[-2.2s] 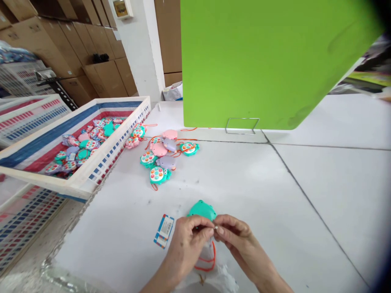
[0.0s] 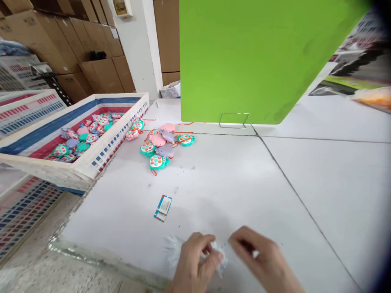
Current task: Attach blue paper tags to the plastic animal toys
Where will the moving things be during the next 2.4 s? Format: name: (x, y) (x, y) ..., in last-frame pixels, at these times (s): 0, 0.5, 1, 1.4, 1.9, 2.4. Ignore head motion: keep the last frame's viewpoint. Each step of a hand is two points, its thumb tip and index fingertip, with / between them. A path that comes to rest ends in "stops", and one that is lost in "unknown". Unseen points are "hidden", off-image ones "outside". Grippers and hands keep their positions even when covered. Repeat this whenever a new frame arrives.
blue paper tag: (164, 204) (164, 204) (164, 204) (171, 206) (171, 203) (172, 196)
thin white plastic tag fastener: (225, 244) (197, 220) (190, 213) (186, 209) hidden hidden
left hand: (213, 249)/(215, 247) (203, 237)/(207, 255) (179, 222)/(180, 218) (164, 217)/(169, 199) (167, 204)/(167, 210) (169, 197)/(171, 200)
right hand: (235, 240)/(238, 249) (200, 223)/(197, 228) (221, 220)/(220, 220) (189, 207)/(186, 213) (175, 196)/(175, 202) (174, 192)/(176, 200)

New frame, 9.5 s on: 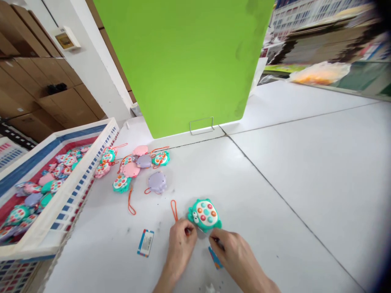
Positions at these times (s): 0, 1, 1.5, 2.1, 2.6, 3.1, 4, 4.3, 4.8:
teal plastic turtle toy: (205, 214) (200, 218) (192, 215) (195, 220) (195, 221) (189, 229) (189, 231) (190, 232) (123, 252)
blue paper tag: (216, 256) (197, 243) hidden hidden hidden (197, 264) hidden hidden (106, 237)
thin white plastic tag fastener: hidden hidden hidden hidden hidden (194, 238) (195, 244) (198, 256) hidden
left hand: (192, 230)/(197, 234) (191, 226)/(193, 234) (198, 224)/(194, 234) (188, 227)/(190, 234) (194, 233)/(195, 239) (191, 241)/(196, 246) (190, 245)/(195, 256) (192, 253)/(197, 266) (100, 215)/(109, 222)
right hand: (215, 237)/(212, 248) (199, 235)/(194, 229) unknown

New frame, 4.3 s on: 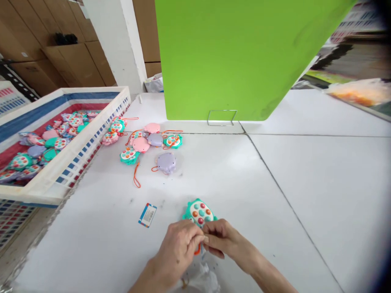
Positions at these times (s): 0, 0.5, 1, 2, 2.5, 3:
teal plastic turtle toy: (200, 214) (137, 218) hidden hidden hidden hidden
thin white plastic tag fastener: hidden hidden hidden (205, 261) (183, 232) hidden
left hand: (198, 232)/(202, 244) (116, 177)/(122, 187) (169, 261)/(166, 244) (198, 268)/(201, 265) (188, 254)/(194, 271) (140, 233)/(150, 216)

